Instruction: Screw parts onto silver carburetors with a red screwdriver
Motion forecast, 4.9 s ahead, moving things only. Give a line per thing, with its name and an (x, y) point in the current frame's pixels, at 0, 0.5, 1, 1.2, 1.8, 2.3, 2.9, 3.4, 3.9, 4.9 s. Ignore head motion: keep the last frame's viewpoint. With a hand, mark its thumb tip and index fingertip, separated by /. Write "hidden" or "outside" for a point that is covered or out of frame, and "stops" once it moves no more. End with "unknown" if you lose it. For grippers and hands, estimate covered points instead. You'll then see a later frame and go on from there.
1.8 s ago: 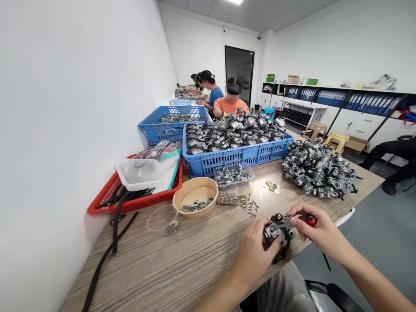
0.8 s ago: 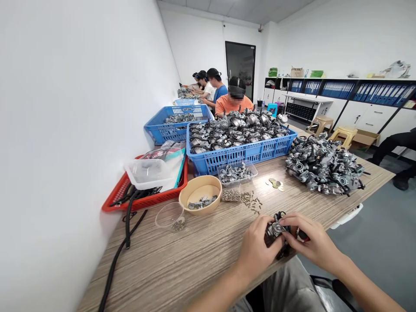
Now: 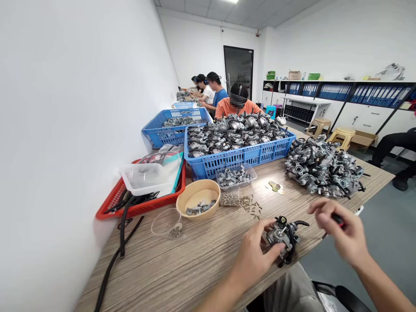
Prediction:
red-handled screwdriver: (334, 223) (313, 206) (315, 193) (291, 200) (287, 199) (305, 199) (323, 210) (320, 210) (322, 211) (321, 214)
right hand: (316, 213)/(319, 223) (312, 197)/(313, 192) (320, 189)/(331, 187) (298, 193)/(305, 192) (293, 194)/(299, 193) (314, 196)/(324, 194) (338, 206)/(350, 202) (335, 205)/(346, 201) (336, 206)/(349, 203) (330, 216)/(348, 208)

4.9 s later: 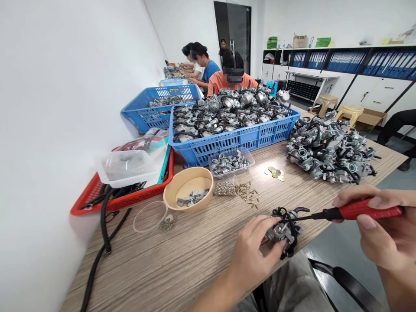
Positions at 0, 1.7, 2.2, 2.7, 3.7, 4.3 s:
silver carburetor with black hoses: (284, 231) (281, 235) (275, 243) (271, 249) (272, 223) (274, 222)
red-handled screwdriver: (335, 213) (293, 200) hidden hidden (257, 163) (250, 167)
right hand: (347, 215)/(377, 209) (290, 199)/(298, 210) unknown

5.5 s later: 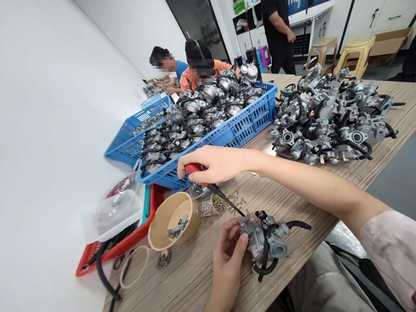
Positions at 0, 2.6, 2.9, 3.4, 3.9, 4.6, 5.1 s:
silver carburetor with black hoses: (265, 242) hidden (253, 247) (250, 250) (252, 247) (252, 249) (248, 250)
red-handled screwdriver: (214, 188) (206, 177) (222, 170) (220, 177) (208, 176) (198, 225) (196, 232)
right hand: (188, 180)/(189, 181) (190, 169)/(211, 163) (213, 166)/(222, 160) (213, 171)/(218, 168) (197, 170)/(211, 161) (200, 205)/(194, 212) (197, 218)/(193, 219)

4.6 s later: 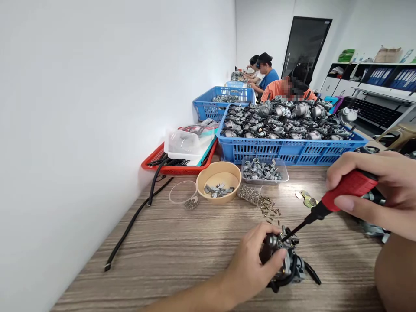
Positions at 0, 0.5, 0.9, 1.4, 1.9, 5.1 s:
left hand: (280, 250)/(280, 237) (278, 250)/(280, 236) (280, 253)/(280, 237) (279, 246)/(280, 236) (280, 246)/(281, 236) (280, 250)/(273, 225)
right hand: (332, 197)/(335, 198) (334, 205)/(334, 203) (332, 200)/(332, 198) (333, 205)/(332, 201) (329, 203)/(330, 201) (325, 198)/(325, 196)

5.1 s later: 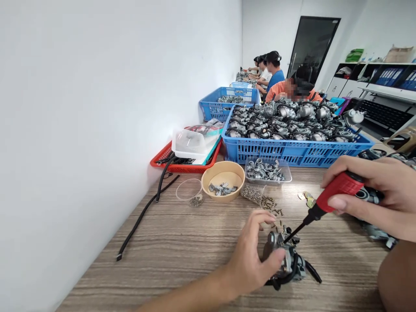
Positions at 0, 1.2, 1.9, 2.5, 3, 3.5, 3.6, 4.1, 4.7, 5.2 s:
silver carburetor with black hoses: (285, 259) (278, 268) (272, 262) (278, 255) stops
red-handled screwdriver: (318, 210) (307, 220) outside (299, 270) (292, 255) (311, 258) (307, 248) (290, 240) (300, 251) (292, 239)
left hand: (281, 249)/(275, 224) (332, 199)/(319, 192) unknown
right hand: (326, 199)/(326, 197) (282, 299)/(289, 230) (274, 285)/(281, 239) (274, 278)/(283, 236) (275, 265)/(278, 240) (274, 265)/(278, 240) (274, 265)/(278, 240) (274, 266)/(278, 240) (274, 270)/(279, 240) (275, 270)/(280, 239)

